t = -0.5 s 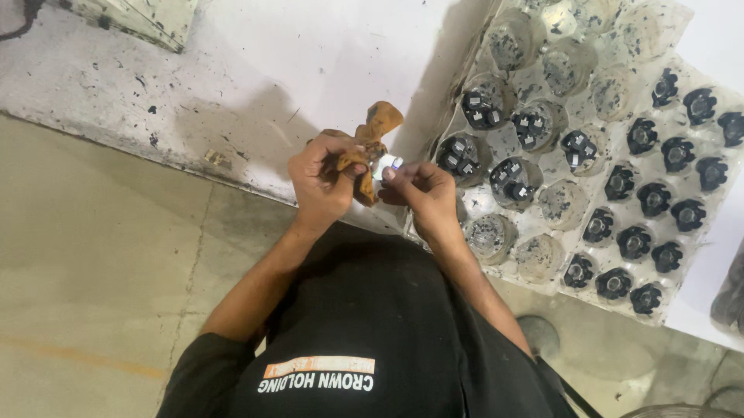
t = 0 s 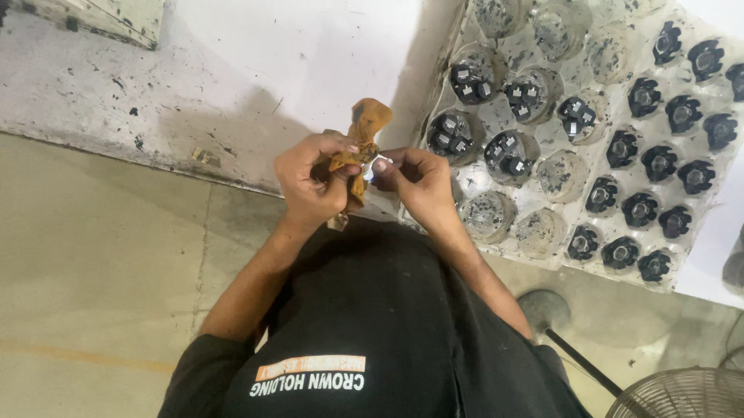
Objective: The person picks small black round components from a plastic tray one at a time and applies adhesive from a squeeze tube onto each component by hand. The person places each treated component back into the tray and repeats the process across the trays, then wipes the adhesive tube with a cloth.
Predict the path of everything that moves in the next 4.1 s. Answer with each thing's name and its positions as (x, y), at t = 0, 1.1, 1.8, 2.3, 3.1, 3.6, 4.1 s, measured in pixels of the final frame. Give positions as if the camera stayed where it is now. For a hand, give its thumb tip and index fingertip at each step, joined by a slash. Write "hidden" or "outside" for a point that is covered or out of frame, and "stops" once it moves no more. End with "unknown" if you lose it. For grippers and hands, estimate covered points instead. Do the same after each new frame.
stained orange cloth: (356, 151) (358, 157) (365, 152) (359, 152) (362, 167) (347, 172) (346, 172)
white and blue adhesive tube: (379, 167) (379, 182) (379, 184) (376, 185) (380, 190) (366, 205) (369, 205)
left hand: (346, 158)/(348, 148) (350, 159)/(353, 151) (351, 152)/(352, 144) (355, 151)/(346, 146) (355, 166)/(354, 162) (336, 169)/(342, 167) (344, 162)/(338, 160)
right hand: (382, 164)/(380, 164) (374, 187)/(363, 193) (388, 183)/(382, 197) (386, 176)/(382, 195) (372, 198)/(367, 202) (375, 222)/(354, 219) (373, 228)/(358, 217)

